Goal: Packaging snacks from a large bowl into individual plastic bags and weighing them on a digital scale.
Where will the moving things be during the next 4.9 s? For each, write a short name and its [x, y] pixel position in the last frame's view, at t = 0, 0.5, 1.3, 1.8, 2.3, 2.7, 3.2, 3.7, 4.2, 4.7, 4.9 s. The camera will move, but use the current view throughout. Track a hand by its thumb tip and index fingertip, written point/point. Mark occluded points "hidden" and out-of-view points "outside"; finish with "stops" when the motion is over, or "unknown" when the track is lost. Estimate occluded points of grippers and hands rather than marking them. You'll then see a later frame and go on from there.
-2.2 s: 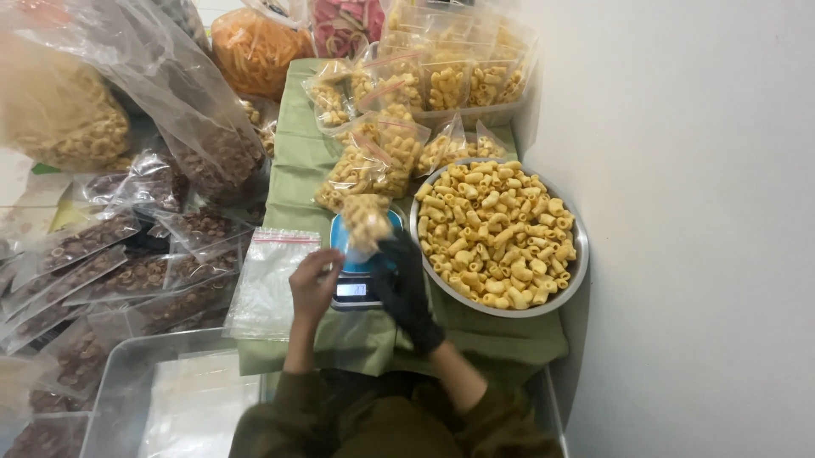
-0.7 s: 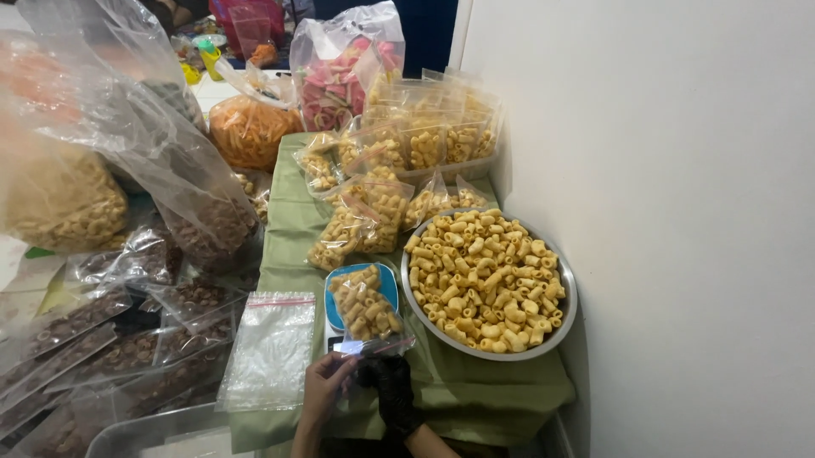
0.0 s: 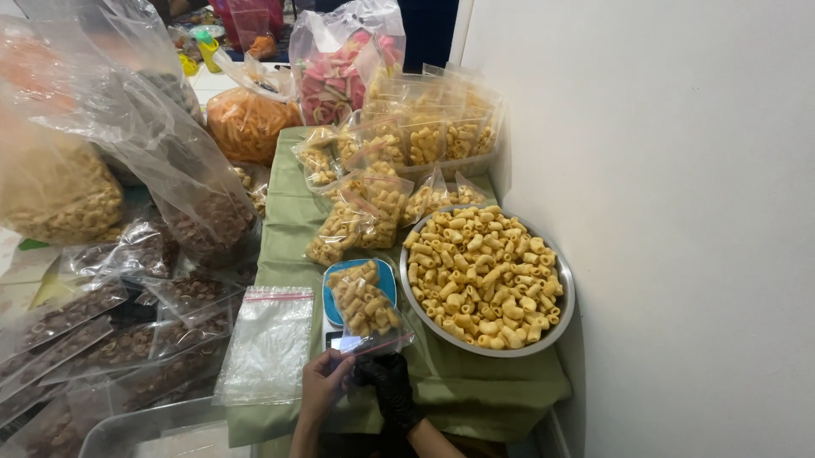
filled zip bag of yellow snacks: [364, 304] [363, 306] [360, 308] [354, 310] [354, 310] [352, 309] stops
left hand: [354, 359]/[350, 365] [351, 362]/[346, 369] [340, 362]/[336, 368] [320, 354]/[321, 362] [318, 353]/[319, 364] [339, 356]/[340, 355] [357, 361]/[357, 357] stops
right hand: [358, 361]/[358, 362] [356, 362]/[361, 355] [366, 356]/[362, 364] [368, 359]/[368, 356] [373, 356]/[378, 334] [372, 356]/[367, 367] [359, 361]/[357, 357] stops

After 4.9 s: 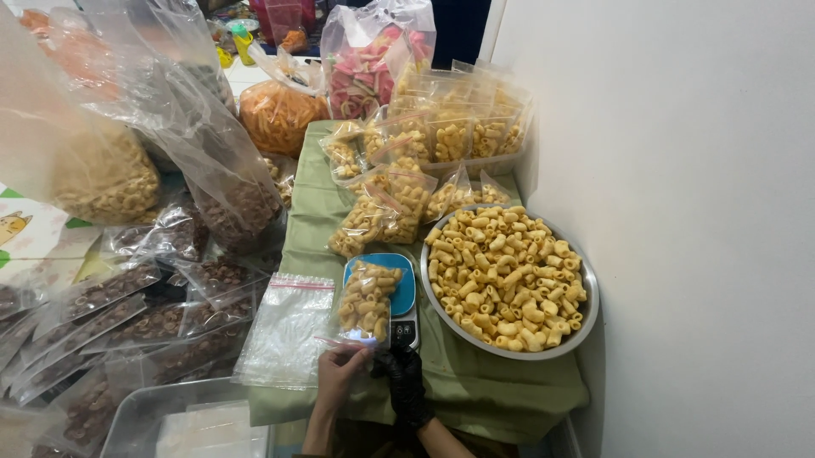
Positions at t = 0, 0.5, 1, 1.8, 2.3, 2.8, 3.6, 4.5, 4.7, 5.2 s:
filled zip bag of yellow snacks: [365, 303] [366, 303] [369, 302] [374, 305] [379, 305] [384, 304] [385, 304] [386, 303] [384, 303] [366, 341]
left hand: [369, 351]/[369, 351] [365, 351]/[366, 352] [360, 347]/[359, 347] [366, 352]/[367, 353] [369, 352]/[368, 349] [369, 352]/[369, 350] [370, 352]/[369, 354] [354, 344]/[351, 352] [349, 342]/[348, 353] [334, 311]/[384, 306]
right hand: [377, 353]/[375, 354] [373, 354]/[371, 348] [378, 353]/[375, 351] [376, 357]/[373, 354] [378, 352]/[380, 346] [381, 352]/[380, 355] [383, 351]/[378, 355] [393, 347]/[388, 365] [401, 340]/[385, 346] [403, 349]/[392, 343]

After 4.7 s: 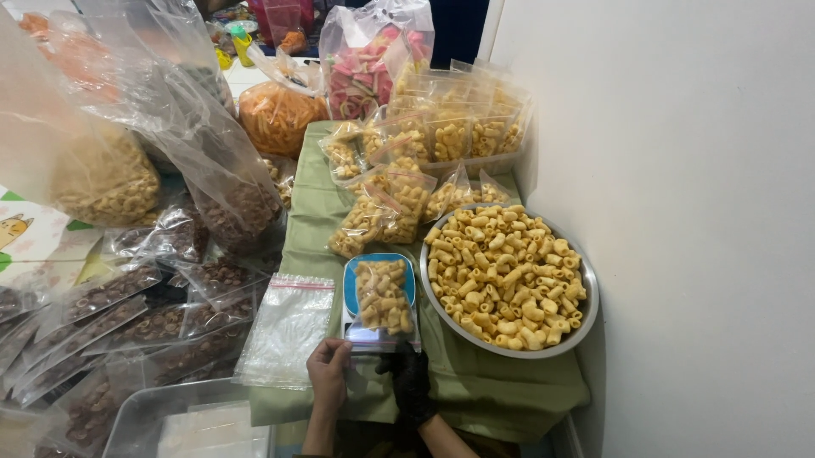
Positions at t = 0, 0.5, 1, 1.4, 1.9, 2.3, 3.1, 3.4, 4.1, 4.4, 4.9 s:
filled zip bag of yellow snacks: [382, 302] [364, 340] [357, 313] [340, 265] [296, 232] stops
clear zip bag with red seal: [287, 331] [287, 331] [287, 331] [287, 331] [289, 324] [291, 321] [279, 324] [281, 301] [346, 301] stops
left hand: [349, 342]/[347, 352] [333, 311]/[384, 305] [365, 336]/[357, 325] [351, 325]/[336, 277] [299, 252]/[307, 226] [276, 283]/[269, 260] [277, 287]/[271, 285] [272, 273]/[266, 271] [355, 325]/[362, 322] stops
right hand: [401, 339]/[384, 345] [403, 349]/[392, 342] [365, 352]/[364, 325] [343, 282]/[360, 266] [305, 277]/[304, 245] [311, 295]/[314, 273] [311, 298]/[302, 273] [331, 275]/[333, 270] [373, 301]/[381, 295] [373, 305]/[380, 301] [377, 308]/[382, 305]

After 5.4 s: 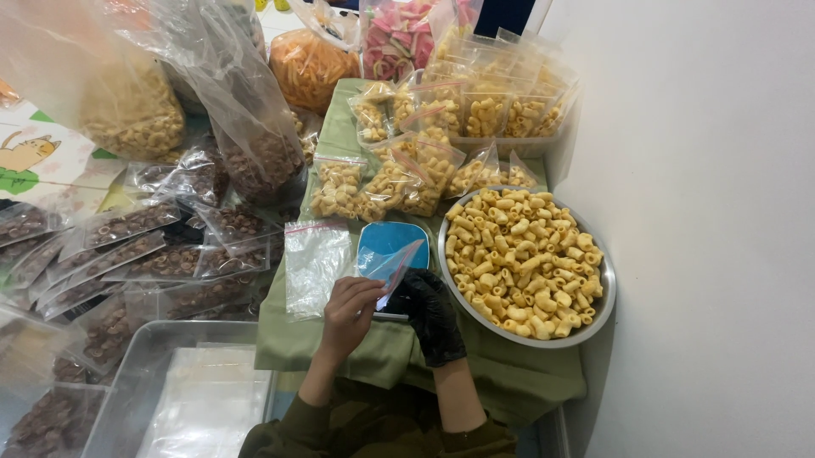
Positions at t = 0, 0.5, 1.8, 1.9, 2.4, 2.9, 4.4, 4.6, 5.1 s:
clear zip bag with red seal: [388, 270] [384, 278] [362, 284] [381, 304] [392, 309] [395, 295] [429, 280] [432, 281] [437, 279]
handful of yellow tube snacks: hidden hidden hidden hidden hidden hidden hidden [473, 278] [458, 267]
left hand: [380, 291]/[388, 292] [400, 313]/[392, 282] [379, 314]/[367, 309] [404, 354]/[395, 291] [394, 342]/[387, 269] [349, 295]/[351, 288] [432, 303]/[442, 235] [435, 303]/[447, 237] [437, 302]/[453, 235]
right hand: [405, 276]/[409, 275] [385, 288]/[391, 287] [370, 303]/[367, 276] [376, 303]/[371, 277] [420, 312]/[407, 291] [422, 294]/[421, 286] [460, 294]/[447, 252] [464, 283]/[459, 276] [453, 268]/[449, 252]

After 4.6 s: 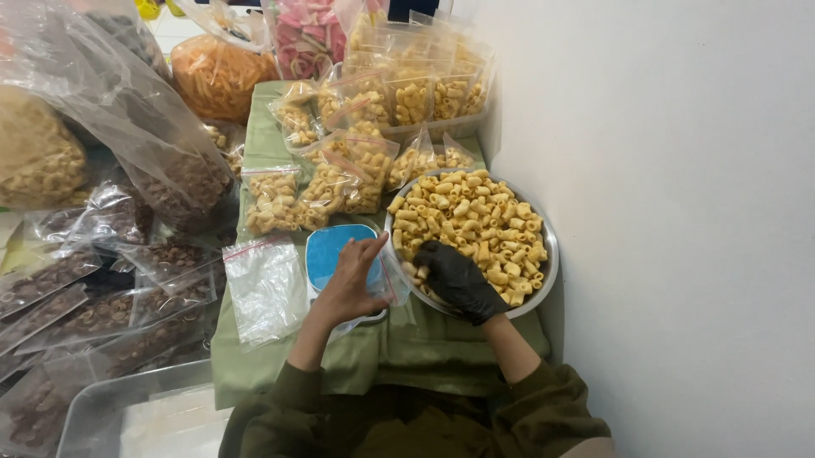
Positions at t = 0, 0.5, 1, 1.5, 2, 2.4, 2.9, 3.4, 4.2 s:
clear zip bag with red seal: [382, 280] [387, 277] [386, 272] [382, 263] [351, 260] [356, 263] [364, 272] [377, 278] [373, 271]
single yellow tube snack: hidden hidden [394, 294] [370, 334] [379, 311] [387, 291] [397, 266] hidden hidden
handful of yellow tube snacks: [422, 268] [406, 260] [415, 252] hidden hidden hidden hidden hidden hidden
left hand: [391, 301]/[388, 233] [393, 298]/[394, 230] [387, 288]/[389, 221] [396, 283]/[378, 214] [376, 264]/[326, 221] [376, 281]/[331, 223] [375, 297]/[354, 234] [390, 302]/[368, 237] [388, 298]/[358, 232]
right hand: [414, 276]/[407, 269] [402, 262]/[395, 246] [413, 259]/[403, 238] [399, 241]/[390, 209] [375, 353]/[362, 329] [366, 349]/[364, 323] [395, 274]/[395, 259] [441, 246]/[449, 214] [457, 224]/[453, 205]

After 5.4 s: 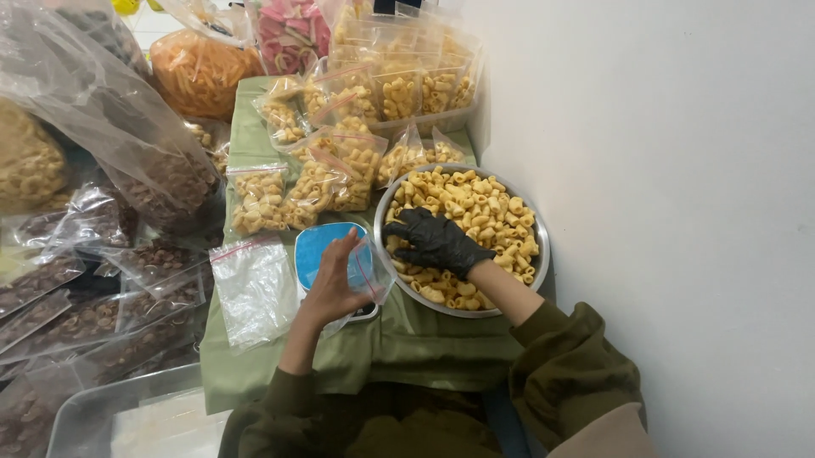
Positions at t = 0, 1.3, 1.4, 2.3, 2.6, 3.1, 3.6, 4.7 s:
clear zip bag with red seal: [367, 272] [383, 249] [383, 246] [389, 240] [390, 237] [379, 244] [358, 237] [375, 258]
handful of yellow tube snacks: hidden [407, 224] [407, 219] [406, 225] [403, 228] [388, 249] [363, 234] hidden
left hand: [382, 296]/[353, 230] [398, 269]/[375, 201] [393, 267]/[372, 197] [395, 257]/[382, 196] [394, 257]/[378, 194] [399, 266]/[370, 198] [383, 250]/[325, 200] [387, 281]/[359, 216]
right hand: [392, 254]/[385, 231] [394, 238]/[391, 219] [391, 236]/[391, 216] [398, 247]/[391, 224] [412, 228]/[396, 208] [382, 240]/[369, 208] [376, 215]/[366, 207] [434, 263]/[424, 247]

